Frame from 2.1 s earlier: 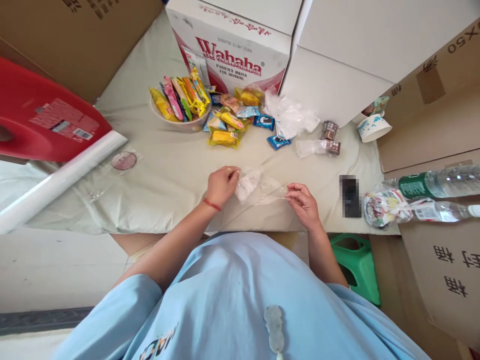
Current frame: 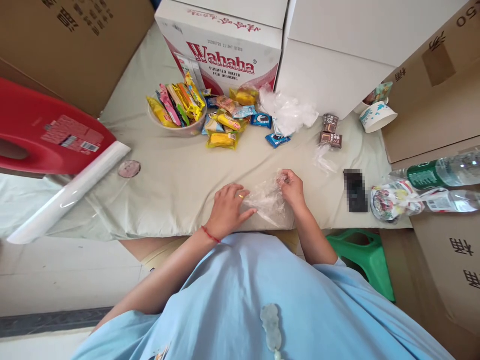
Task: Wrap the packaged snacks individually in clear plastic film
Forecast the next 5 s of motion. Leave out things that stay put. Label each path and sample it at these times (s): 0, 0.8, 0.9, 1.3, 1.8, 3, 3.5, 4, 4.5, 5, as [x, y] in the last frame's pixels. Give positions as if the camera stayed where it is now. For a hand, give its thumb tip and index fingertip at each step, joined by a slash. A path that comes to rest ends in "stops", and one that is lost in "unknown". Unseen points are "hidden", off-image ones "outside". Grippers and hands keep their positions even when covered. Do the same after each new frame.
clear plastic film sheet: [266, 200] [248, 202] [249, 202] [250, 200] [250, 200] [250, 200] [250, 200] [247, 196] [246, 182] [249, 188]
yellow cake packet: [228, 121] [228, 121] [228, 121] [228, 121] [228, 121] [246, 179] [239, 191] [245, 192] [245, 192] [250, 189]
crumpled plastic film piece: [324, 159] [324, 159] [324, 159] [324, 159] [299, 122] [299, 132] stops
left hand: [253, 207]/[252, 196] [213, 177]/[205, 172] [217, 178]/[212, 170] [227, 195]/[229, 178] [229, 196]/[229, 179] [225, 193]/[231, 179] [221, 193]/[224, 175] [208, 228]/[216, 222] [174, 171]/[178, 165] [243, 196]/[250, 190]
right hand: [278, 179]/[278, 175] [272, 178]/[272, 173] [269, 177]/[269, 172] [302, 162]/[307, 153] [293, 137]/[298, 128] [248, 189]/[244, 172] [248, 198]/[237, 188] [278, 224]/[274, 223] [271, 162]/[270, 157] [246, 166]/[245, 167]

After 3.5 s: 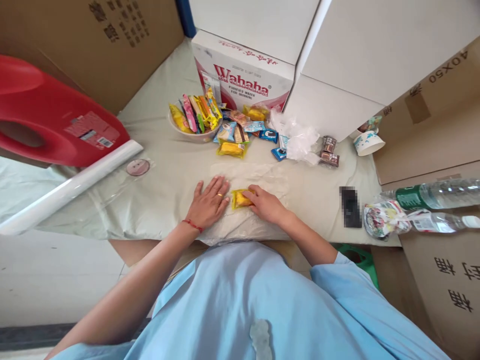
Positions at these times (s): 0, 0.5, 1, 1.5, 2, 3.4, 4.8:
clear plastic film sheet: [249, 213] [249, 204] [249, 190] [251, 196] [243, 199] [237, 194] [314, 172]
yellow cake packet: [243, 198] [248, 199] [248, 199] [253, 197] [247, 197] [239, 194] [317, 171]
clear plastic bowl: [195, 125] [195, 125] [195, 125] [195, 125] [195, 125] [195, 125] [249, 105]
bunch of colorful snack bars: [195, 112] [195, 112] [195, 112] [195, 112] [195, 112] [195, 112] [241, 106]
left hand: [227, 198]/[231, 181] [210, 232]/[217, 228] [188, 173]/[192, 168] [247, 203]/[254, 198] [205, 190]/[209, 184] [214, 228]/[222, 223] [222, 107]/[223, 109]
right hand: [251, 206]/[242, 194] [279, 234]/[275, 232] [276, 173]/[275, 169] [253, 175]/[252, 176] [254, 209]/[240, 204] [230, 207]/[233, 194] [323, 170]/[323, 171]

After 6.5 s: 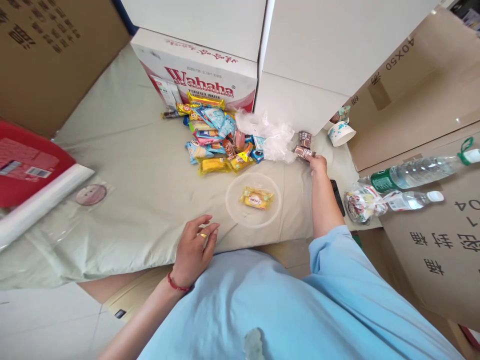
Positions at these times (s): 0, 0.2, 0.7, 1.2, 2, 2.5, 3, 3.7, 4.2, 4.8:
brown cocoa snack packet: [304, 153] [313, 161] [252, 213] [246, 212] [256, 218] [252, 216] stops
brown cocoa snack packet: [305, 139] [305, 139] [305, 139] [305, 139] [305, 139] [302, 149] [299, 160] [316, 142] stops
white and teal paper cup: [341, 133] [341, 133] [341, 133] [341, 133] [341, 133] [341, 133] [341, 133] [341, 133] [370, 89] hidden
left hand: [214, 233]/[220, 227] [210, 231]/[217, 225] [232, 205]/[228, 196] [229, 205]/[229, 195] [250, 210]/[248, 217] [236, 212]/[238, 204] [232, 207]/[233, 203] [193, 227]/[191, 220] [196, 230]/[199, 220] [196, 230]/[199, 220]
right hand: [305, 155]/[309, 157] [314, 161]/[321, 162] [255, 211]/[245, 211] [249, 205]/[250, 199] [253, 205]/[250, 208] unknown

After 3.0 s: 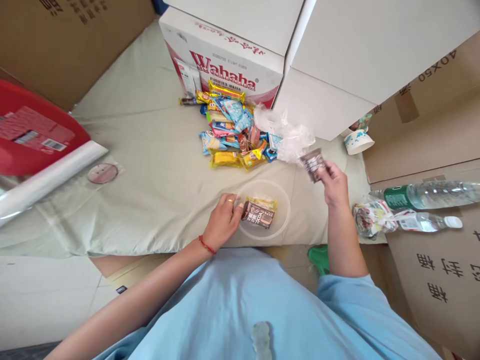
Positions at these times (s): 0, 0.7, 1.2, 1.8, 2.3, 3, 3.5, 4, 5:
clear plastic bowl: [263, 209] [263, 209] [263, 209] [263, 209] [288, 197] [328, 149] stops
brown cocoa snack packet: [313, 164] [333, 147] stops
white and teal paper cup: [359, 142] [359, 142] [400, 98] hidden hidden hidden hidden hidden hidden
clear plastic film sheet: hidden hidden hidden hidden hidden hidden [303, 188] [269, 222] [258, 219]
left hand: [241, 203]/[241, 199] [199, 218]/[198, 210] [201, 221]/[205, 212] [201, 221]/[205, 212] [202, 222]/[206, 214] [200, 222]/[207, 216] [196, 219]/[200, 216] [266, 230]/[258, 224] [221, 193]/[216, 198]

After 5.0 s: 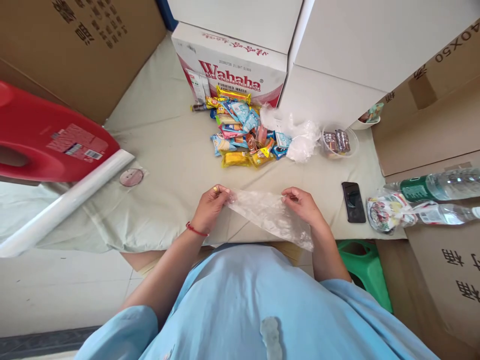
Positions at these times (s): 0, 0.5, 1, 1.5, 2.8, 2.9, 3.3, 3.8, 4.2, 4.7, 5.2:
clear plastic film sheet: [269, 214] [270, 207] [273, 204] [248, 205] [258, 207] [258, 207] [258, 207] [258, 207] [249, 199] [256, 190] [250, 193]
yellow cake packet: [261, 156] [261, 156] [261, 156] [261, 156] [259, 154] [268, 151] [271, 185] [253, 197] stops
left hand: [233, 191]/[229, 195] [259, 193]/[253, 199] [261, 195]/[255, 199] [204, 200]/[199, 197] [243, 204]/[245, 190] [244, 204]/[245, 190] [239, 203]/[238, 186] [214, 221]/[222, 211] [216, 204]/[218, 204] [228, 199]/[234, 193] [248, 205]/[257, 197]
right hand: [282, 198]/[281, 197] [283, 201]/[280, 202] [284, 201]/[279, 193] [277, 199]/[278, 190] [253, 157]/[255, 149] [263, 152]/[264, 149] [283, 181]/[280, 179] [265, 227]/[264, 216] [275, 209]/[268, 210] [258, 169]/[255, 157] [254, 177]/[252, 177]

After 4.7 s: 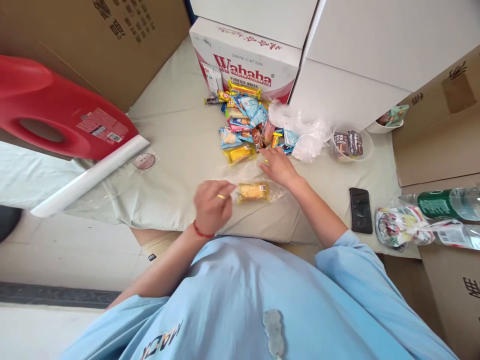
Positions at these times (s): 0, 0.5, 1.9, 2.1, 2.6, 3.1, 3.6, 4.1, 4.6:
clear plastic film sheet: [255, 186] [247, 188] [260, 191] [250, 188] [236, 189] [290, 164] [338, 142] stops
yellow cake packet: [253, 191] [255, 191] [255, 191] [251, 188] [238, 190] [289, 165] [338, 142] stops
clear plastic film sheet: hidden hidden hidden hidden [305, 146] [305, 146] [305, 146] [305, 150] [260, 184]
left hand: [226, 190]/[233, 186] [247, 201]/[257, 193] [260, 205]/[265, 200] [259, 205]/[265, 203] [223, 223]/[230, 222] [218, 212]/[222, 210] [217, 213]/[222, 209] [213, 216]/[218, 214] [241, 201]/[243, 191]
right hand: [260, 166]/[259, 153] [255, 172]/[254, 173] [280, 191]/[280, 191] [264, 183]/[263, 185] [235, 199]/[241, 189] unknown

